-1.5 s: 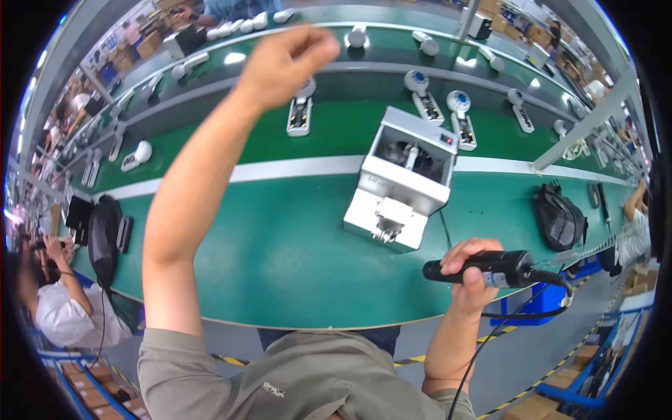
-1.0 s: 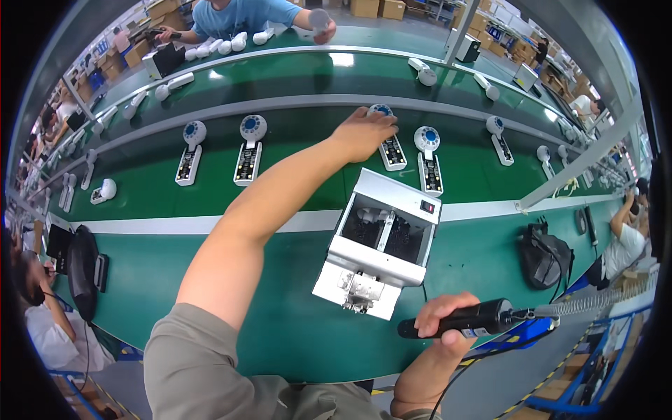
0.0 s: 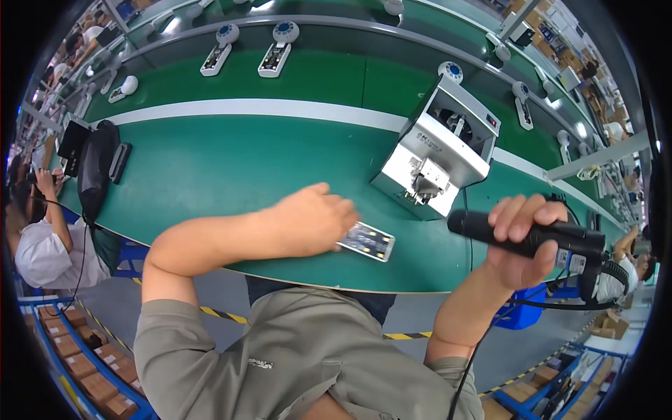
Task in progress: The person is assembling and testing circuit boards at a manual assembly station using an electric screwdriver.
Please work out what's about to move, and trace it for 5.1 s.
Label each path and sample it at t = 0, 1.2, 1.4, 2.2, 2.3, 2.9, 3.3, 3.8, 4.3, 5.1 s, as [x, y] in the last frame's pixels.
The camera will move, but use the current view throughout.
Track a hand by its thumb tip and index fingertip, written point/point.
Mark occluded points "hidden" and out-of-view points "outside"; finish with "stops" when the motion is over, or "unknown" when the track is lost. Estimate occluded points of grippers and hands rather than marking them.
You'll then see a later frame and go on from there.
black electric screwdriver: [525, 237] [439, 214] [432, 211] [480, 208] [475, 224] [481, 241] [481, 239] [503, 229] [456, 223] [425, 232]
white handheld fan with exposed circuit board: [349, 234] [380, 239] [381, 238] [377, 233] [379, 234] [376, 234] stops
left hand: [336, 240]/[343, 218] [360, 235]/[363, 223] [361, 235]/[364, 223] [359, 238]/[365, 222] [359, 238]/[366, 222] [359, 235]/[362, 223] [353, 241]/[364, 224] [354, 240]/[364, 223] [357, 239]/[365, 222] [363, 231]/[359, 227]
right hand: [552, 251]/[543, 210] [460, 226]/[443, 186] [448, 233]/[432, 190] [513, 242]/[498, 185] [516, 247]/[497, 192] [503, 256]/[492, 212] [501, 254]/[489, 215] [548, 256]/[536, 207] [492, 252]/[474, 199] [437, 264]/[434, 220]

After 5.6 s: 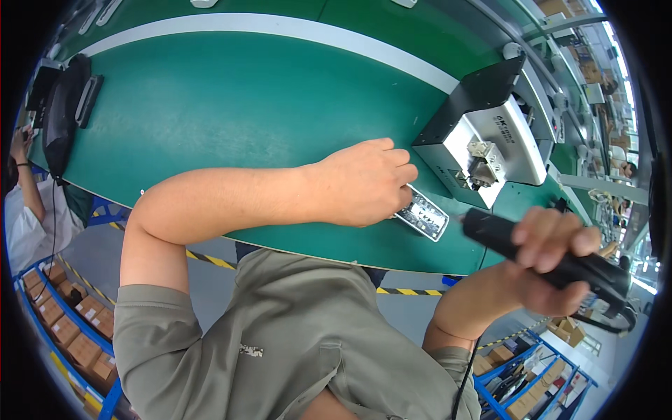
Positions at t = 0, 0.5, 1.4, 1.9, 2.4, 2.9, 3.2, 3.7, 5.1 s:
black electric screwdriver: [546, 254] [559, 247] [527, 277] [524, 281] [527, 249] [519, 236] [517, 241] [535, 242] [523, 228]
white handheld fan with exposed circuit board: [407, 205] [420, 210] [430, 208] [430, 217] [342, 104] outside stops
white handheld fan with exposed circuit board: [405, 2] [405, 2] [405, 2] [405, 2] [405, 2] outside outside outside [431, 219]
left hand: [388, 204]/[395, 189] [387, 206]/[398, 190] [383, 206]/[397, 190] [384, 204]/[399, 188] [325, 107]/[343, 84] outside outside outside [395, 225]/[417, 194]
right hand: [576, 296]/[578, 247] [573, 284]/[577, 229] [526, 305]/[535, 268] [514, 309]/[529, 272] [545, 255]/[546, 224] [534, 242]/[535, 208] [531, 235]/[532, 215] [544, 244]/[548, 215] [531, 249]/[534, 203]

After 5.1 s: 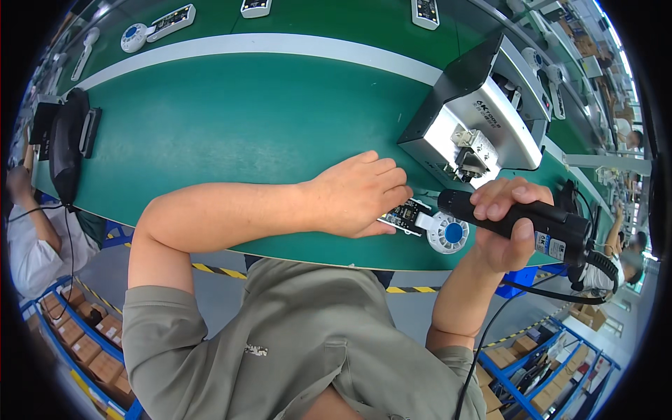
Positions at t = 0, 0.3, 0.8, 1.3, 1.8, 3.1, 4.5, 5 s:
black electric screwdriver: [514, 219] [527, 253] [517, 270] [517, 269] [517, 268] [561, 247] [500, 269] [563, 243]
white handheld fan with exposed circuit board: [416, 218] [407, 219] [400, 223] [399, 225] [398, 223] [406, 226] [404, 215] [402, 228]
left hand: [388, 226]/[407, 192] [403, 220]/[418, 192] [404, 210]/[402, 206] [403, 211]/[399, 210] [400, 223]/[417, 197] [385, 224]/[405, 194] [387, 224]/[405, 202] [384, 227]/[405, 201]
right hand: [526, 242]/[526, 191] [551, 291]/[561, 235] [542, 333]/[561, 270] unknown

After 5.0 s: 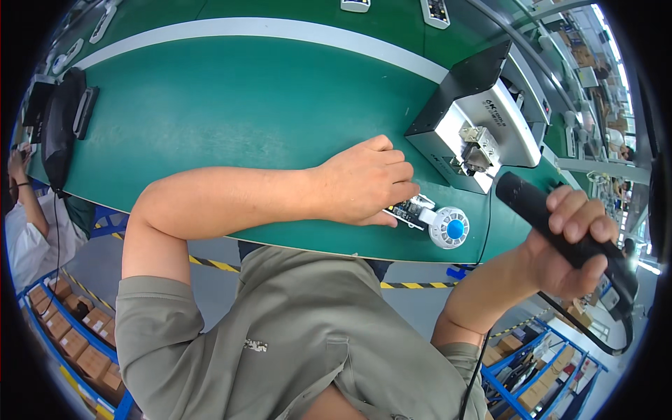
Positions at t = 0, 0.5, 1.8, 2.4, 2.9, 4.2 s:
black electric screwdriver: [565, 231] [538, 223] [564, 225] [503, 238] [478, 235] [504, 208]
white handheld fan with exposed circuit board: [419, 214] [411, 210] [410, 209] [402, 207] [392, 200] [423, 241]
left hand: [390, 218]/[412, 192] [369, 211]/[385, 174] [378, 207]/[379, 178] [378, 208]/[386, 176] [381, 208]/[379, 180] [409, 220]/[422, 192]
right hand: [590, 274]/[596, 226] [569, 250]/[565, 194] [594, 268]/[597, 222] [529, 282]/[531, 216] [481, 293]/[489, 226] [541, 207]/[541, 193]

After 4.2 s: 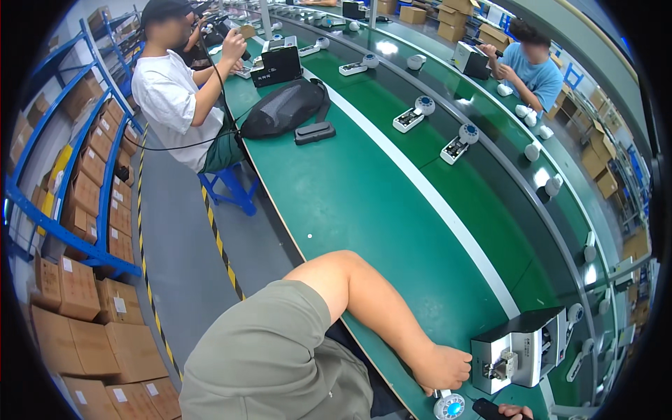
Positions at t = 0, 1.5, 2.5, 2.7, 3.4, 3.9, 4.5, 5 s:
black electric screwdriver: [494, 411] outside [503, 419] outside [532, 403] outside outside outside
white handheld fan with exposed circuit board: [444, 394] [576, 284] stops
white handheld fan with exposed circuit board: [571, 323] [571, 323] [571, 308] [491, 393] [452, 373] stops
left hand: [428, 390]/[450, 378] [537, 290]/[552, 281] [523, 244]/[530, 227] [437, 367]/[473, 357] [425, 367]/[439, 363] [430, 366]/[440, 364] [434, 367]/[438, 363] [428, 366]/[440, 363]
right hand: [519, 417]/[525, 409] [496, 412]/[509, 410] [496, 405]/[512, 402] outside/[519, 414] [533, 412]/[546, 391] outside/[523, 413] outside/[514, 415] outside/[542, 409]

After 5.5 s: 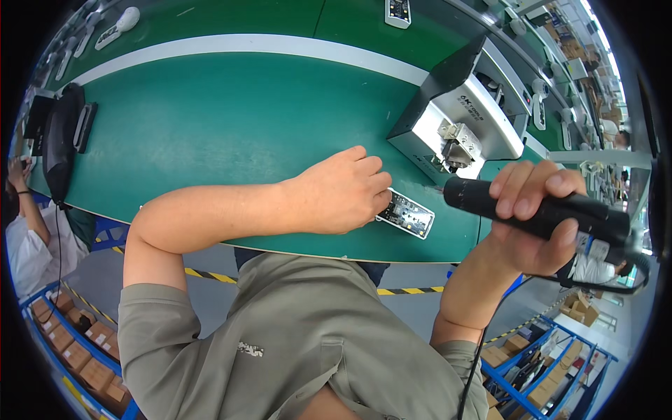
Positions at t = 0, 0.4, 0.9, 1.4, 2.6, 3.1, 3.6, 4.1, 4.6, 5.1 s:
black electric screwdriver: [538, 213] [500, 210] [514, 212] [541, 206] [484, 237] [541, 211] [519, 254] [515, 254] [528, 249] [516, 223]
right hand: [562, 237]/[556, 183] [514, 227]/[507, 181] [535, 237]/[529, 190] [558, 247]/[557, 190] [491, 280]/[489, 229] [571, 250]/[568, 190] [537, 281]/[536, 236] [524, 284]/[528, 244] [544, 271]/[544, 234] [524, 219]/[523, 195]

